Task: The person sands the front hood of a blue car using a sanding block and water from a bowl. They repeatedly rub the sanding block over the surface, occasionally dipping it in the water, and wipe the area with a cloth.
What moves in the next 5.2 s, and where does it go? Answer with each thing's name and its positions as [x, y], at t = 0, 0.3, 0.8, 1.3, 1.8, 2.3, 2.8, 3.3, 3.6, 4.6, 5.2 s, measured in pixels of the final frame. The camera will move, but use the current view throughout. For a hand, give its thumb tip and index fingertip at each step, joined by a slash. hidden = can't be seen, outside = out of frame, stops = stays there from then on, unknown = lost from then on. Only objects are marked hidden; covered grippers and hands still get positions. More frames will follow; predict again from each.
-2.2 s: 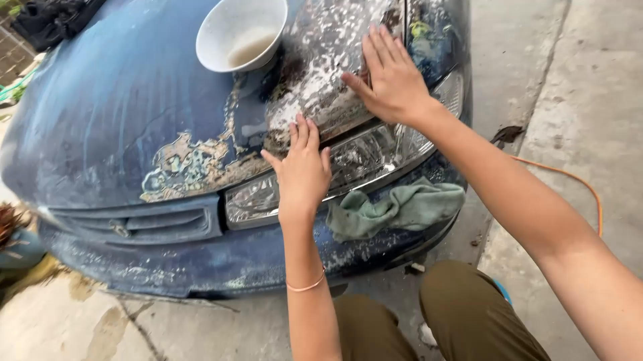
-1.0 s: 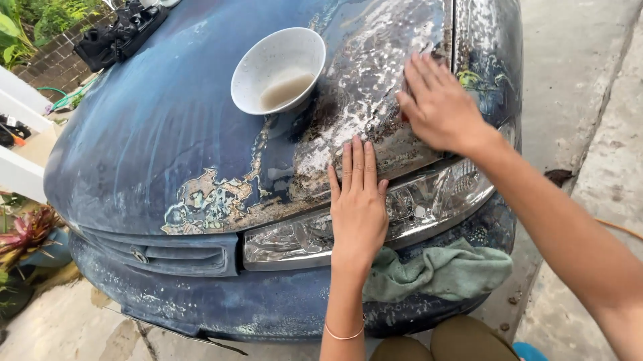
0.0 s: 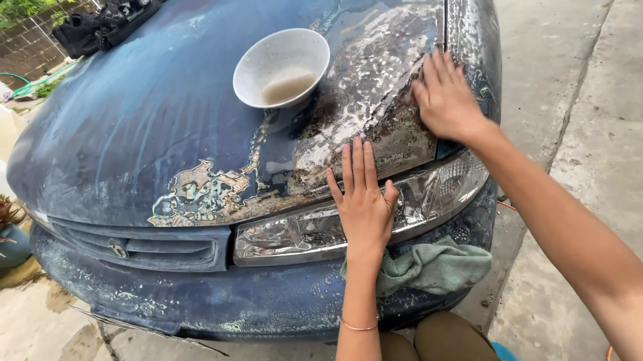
reddish-brown sanding block: [430, 88] [423, 115] [425, 123] [426, 114] [438, 98] [425, 102] [422, 86] [420, 88] [419, 100] [412, 131] [413, 91]
right hand: [414, 83]/[427, 54] [409, 113]/[415, 85] [409, 130]/[413, 95] [410, 120]/[419, 85] [424, 96]/[438, 63] [410, 105]/[418, 73] [404, 80]/[415, 53] [408, 87]/[422, 58] [417, 106]/[413, 91] [413, 139]/[401, 108] [402, 87]/[408, 62]

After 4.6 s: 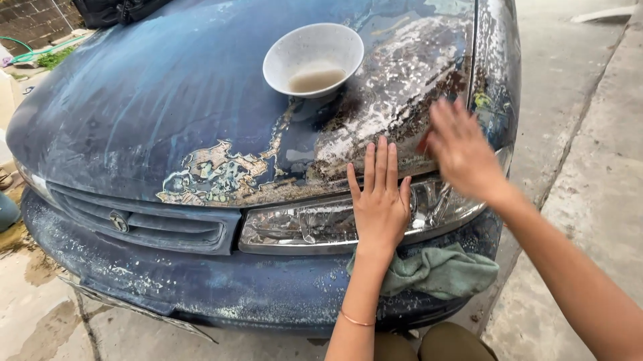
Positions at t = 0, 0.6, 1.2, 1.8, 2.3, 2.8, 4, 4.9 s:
reddish-brown sanding block: [436, 134] [440, 96] [426, 109] [422, 132] [420, 121] [423, 104] [419, 155] [424, 151]
left hand: [410, 176]/[394, 143] [412, 179]/[393, 145] [409, 178]/[388, 146] [412, 179]/[377, 149] [403, 186]/[379, 150] [400, 191]/[380, 151] [413, 194]/[383, 157] [413, 195]/[384, 158]
right hand: [436, 143]/[428, 110] [430, 91]/[437, 67] [411, 109]/[418, 86] [408, 140]/[410, 109] [406, 126]/[406, 99] [408, 107]/[413, 83] [399, 171]/[395, 137] [406, 166]/[401, 133]

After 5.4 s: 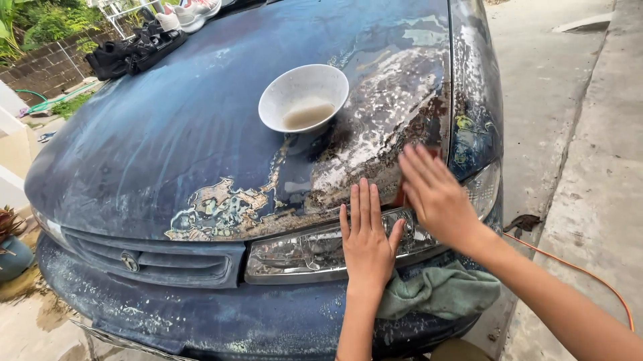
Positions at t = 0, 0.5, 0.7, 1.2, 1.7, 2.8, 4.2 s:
reddish-brown sanding block: [416, 172] [425, 177] [427, 149] [417, 166] [427, 139] [412, 120] [405, 135]
left hand: [405, 218]/[374, 186] [406, 218]/[375, 185] [406, 219]/[374, 186] [405, 218]/[373, 186] [405, 218]/[374, 186] [407, 218]/[375, 185] [419, 138]/[403, 130]
right hand: [403, 188]/[395, 158] [412, 187]/[405, 157] [424, 150]/[419, 123] [412, 168]/[406, 141] [426, 141]/[426, 118] [400, 118]/[403, 100] [460, 150]/[438, 145]

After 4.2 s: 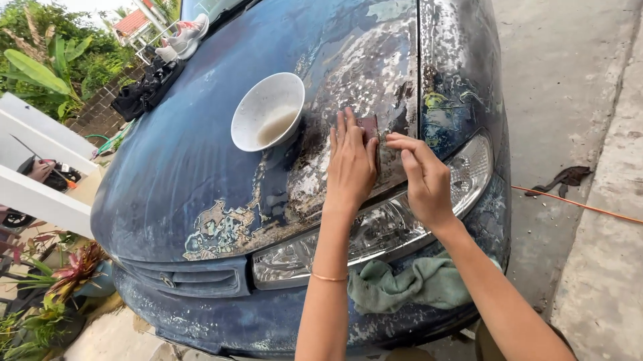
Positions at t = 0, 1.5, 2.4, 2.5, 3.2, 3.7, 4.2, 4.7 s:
reddish-brown sanding block: [364, 134] [348, 149] [360, 133] [382, 151] [353, 135] [351, 160] [359, 180] [358, 161]
left hand: [376, 137]/[365, 128] [365, 149]/[349, 126] [370, 130]/[359, 111] [397, 156]/[387, 128] [368, 134]/[354, 116] [367, 167]/[359, 140] [377, 191]/[365, 161] [382, 165]/[362, 142]
right hand: [407, 147]/[387, 144] [400, 143]/[393, 139] [404, 145]/[399, 140] [404, 143]/[397, 140] [419, 141]/[401, 143] [416, 142]/[399, 144] [407, 146]/[396, 149] [408, 149]/[396, 150]

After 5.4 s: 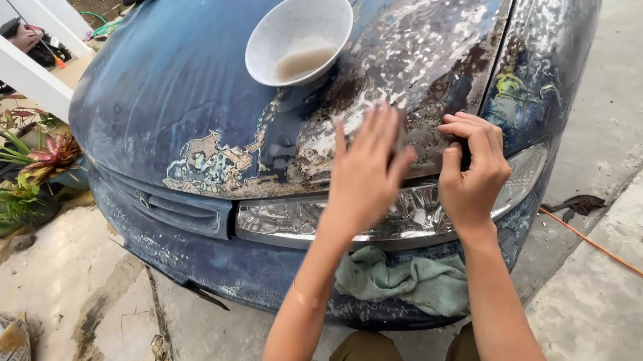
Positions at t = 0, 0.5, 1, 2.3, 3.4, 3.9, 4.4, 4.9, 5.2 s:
reddish-brown sanding block: [388, 130] [388, 136] [392, 150] [398, 155] [364, 132] [363, 126] [375, 120] [378, 107] [398, 169]
left hand: [417, 152]/[398, 112] [423, 160]/[398, 112] [422, 179]/[401, 129] [438, 195]/[411, 134] [405, 156]/[371, 107] [404, 145]/[368, 102] [414, 135]/[385, 96] [415, 118]/[386, 78] [444, 205]/[406, 144]
right hand: [462, 140]/[440, 133] [463, 143]/[445, 132] [461, 145]/[443, 138] [465, 141]/[444, 138] [462, 143]/[443, 144] stops

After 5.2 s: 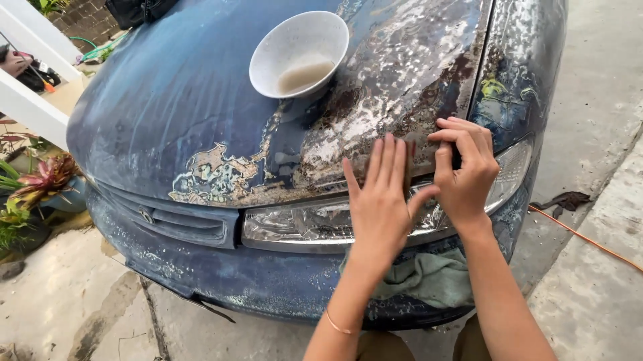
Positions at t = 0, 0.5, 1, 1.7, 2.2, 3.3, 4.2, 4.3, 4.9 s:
reddish-brown sanding block: [396, 163] [397, 158] [404, 147] [384, 118] [392, 124] [414, 161] [431, 125] [437, 137] [415, 96]
left hand: [440, 193]/[401, 140] [442, 188]/[405, 138] [448, 171]/[413, 124] [428, 129]/[391, 96] [434, 147]/[400, 104] [460, 203]/[427, 142] [479, 139]/[443, 105] [477, 159]/[445, 117] [458, 107]/[424, 75]
right hand: [448, 141]/[434, 139] [451, 137]/[436, 142] [451, 143]/[434, 145] [457, 138]/[437, 142] [455, 139]/[438, 144] [467, 137]/[448, 141] [517, 138]/[496, 133] [516, 139]/[497, 134] [507, 137]/[488, 136]

